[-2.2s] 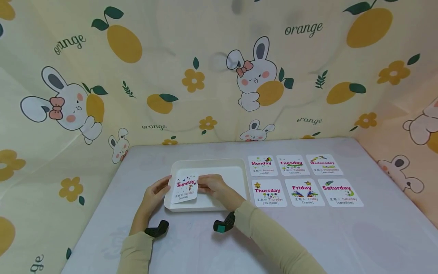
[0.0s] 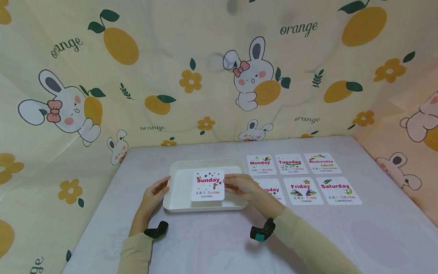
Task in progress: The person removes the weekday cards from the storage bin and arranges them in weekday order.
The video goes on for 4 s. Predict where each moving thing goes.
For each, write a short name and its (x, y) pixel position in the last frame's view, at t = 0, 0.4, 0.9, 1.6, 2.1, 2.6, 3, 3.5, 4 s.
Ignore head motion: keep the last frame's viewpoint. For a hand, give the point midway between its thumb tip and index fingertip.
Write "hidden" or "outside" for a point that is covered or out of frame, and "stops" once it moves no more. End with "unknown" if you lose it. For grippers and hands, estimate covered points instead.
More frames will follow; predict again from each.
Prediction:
Sunday flashcard: (207, 184) (216, 185) (223, 187) (234, 192) (240, 195) (249, 198) (258, 203) (264, 210) (270, 217)
right hand: (227, 179) (235, 179) (242, 180) (251, 184) (257, 188) (266, 191) (274, 196) (280, 203) (286, 210)

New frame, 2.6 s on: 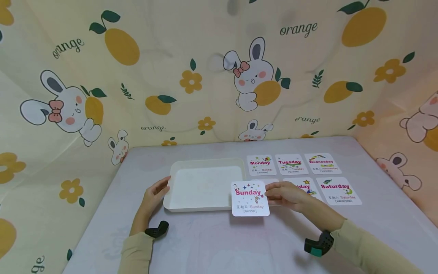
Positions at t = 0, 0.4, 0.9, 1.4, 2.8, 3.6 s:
Sunday flashcard: (249, 198) (258, 203) (264, 209) (270, 217) (277, 226) (277, 227)
right hand: (266, 191) (274, 196) (280, 203) (286, 210) (293, 219) (294, 220)

